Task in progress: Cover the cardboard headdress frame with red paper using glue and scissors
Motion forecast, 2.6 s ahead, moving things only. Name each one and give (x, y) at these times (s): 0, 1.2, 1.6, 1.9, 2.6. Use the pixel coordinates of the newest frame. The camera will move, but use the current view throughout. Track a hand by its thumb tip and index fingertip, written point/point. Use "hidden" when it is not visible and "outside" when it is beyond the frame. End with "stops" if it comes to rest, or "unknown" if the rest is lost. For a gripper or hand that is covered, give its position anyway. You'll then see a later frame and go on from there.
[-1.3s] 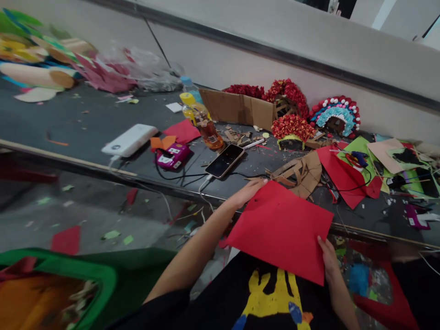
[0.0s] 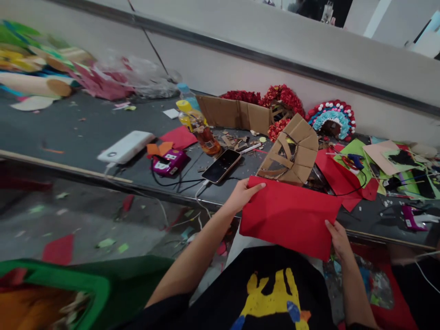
red paper sheet: (290, 218) (292, 215) (292, 217) (294, 215) (291, 205)
cardboard headdress frame: (291, 154) (283, 162) (285, 160) (285, 156) (270, 151)
left hand: (267, 184)/(263, 185) (270, 188)/(267, 188) (269, 188)/(266, 188) (270, 188)/(267, 186) (259, 176)/(257, 174)
right hand: (325, 220)/(321, 218) (324, 201)/(325, 201) (323, 200)/(325, 200) (326, 198)/(327, 198) (328, 198)/(328, 201)

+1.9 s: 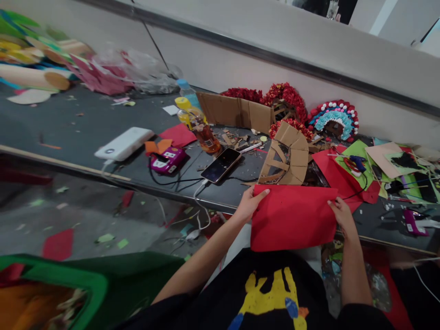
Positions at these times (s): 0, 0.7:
red paper sheet: (294, 217) (291, 207)
cardboard headdress frame: (286, 157) (271, 151)
left hand: (270, 190)/(267, 187) (259, 177)/(257, 175)

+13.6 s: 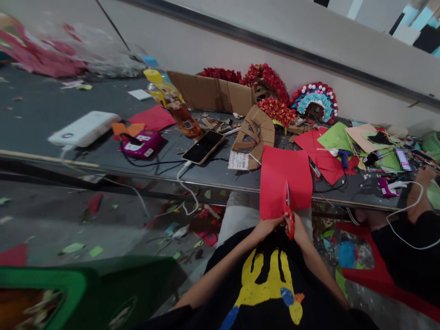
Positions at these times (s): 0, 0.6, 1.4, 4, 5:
red paper sheet: (284, 182) (283, 180) (284, 178) hidden (256, 165)
red and yellow scissors: (289, 215) (288, 208) (290, 199) (314, 148) (322, 166)
red paper offcut: hidden hidden hidden (318, 144) (321, 153)
right hand: (282, 215)/(283, 217) (282, 209)/(284, 210) (283, 201)/(286, 202) (309, 154)/(314, 150) (281, 166)/(282, 165)

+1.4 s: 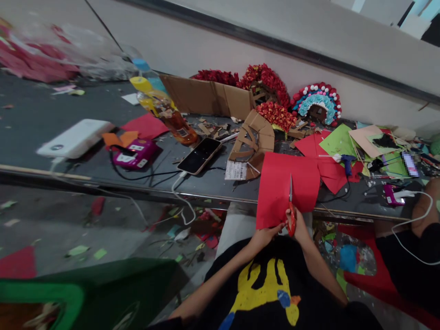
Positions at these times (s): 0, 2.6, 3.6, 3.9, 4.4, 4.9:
red paper sheet: (285, 186) hidden (255, 174) (256, 177) (264, 178) (264, 177)
red and yellow scissors: (291, 210) (317, 154) (324, 174) stops
right hand: (283, 212)/(287, 212) (312, 161)/(317, 157) (282, 176)/(283, 173) (254, 187)/(256, 177) (256, 185)/(260, 173) unknown

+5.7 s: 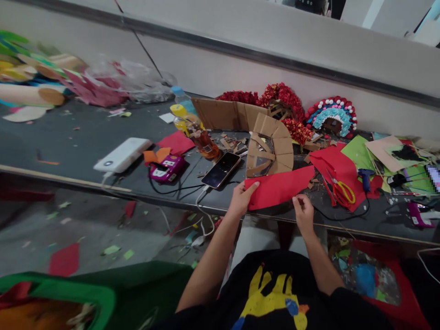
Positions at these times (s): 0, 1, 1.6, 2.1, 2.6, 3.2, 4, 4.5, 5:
red paper sheet: (278, 188) (303, 208) (301, 203) (289, 194) (289, 191) (301, 195) (301, 198) (307, 193) (302, 226)
cardboard headdress frame: (270, 148) (297, 161) (294, 159) (270, 163) (270, 154) (289, 152) (287, 164) (293, 165) (299, 165)
left hand: (259, 182)/(258, 183) (286, 199)/(284, 197) (283, 198)/(281, 195) (268, 194)/(264, 194) (267, 193)/(265, 192) (284, 192)/(280, 190) (273, 184)/(273, 180) unknown
right hand: (294, 198)/(293, 199) (304, 206)/(306, 197) (305, 202)/(306, 199) (321, 202)/(321, 198) (363, 206)/(362, 206) (306, 206)/(305, 199) (303, 199)/(303, 196) (308, 194)/(314, 190) (361, 179)/(366, 179)

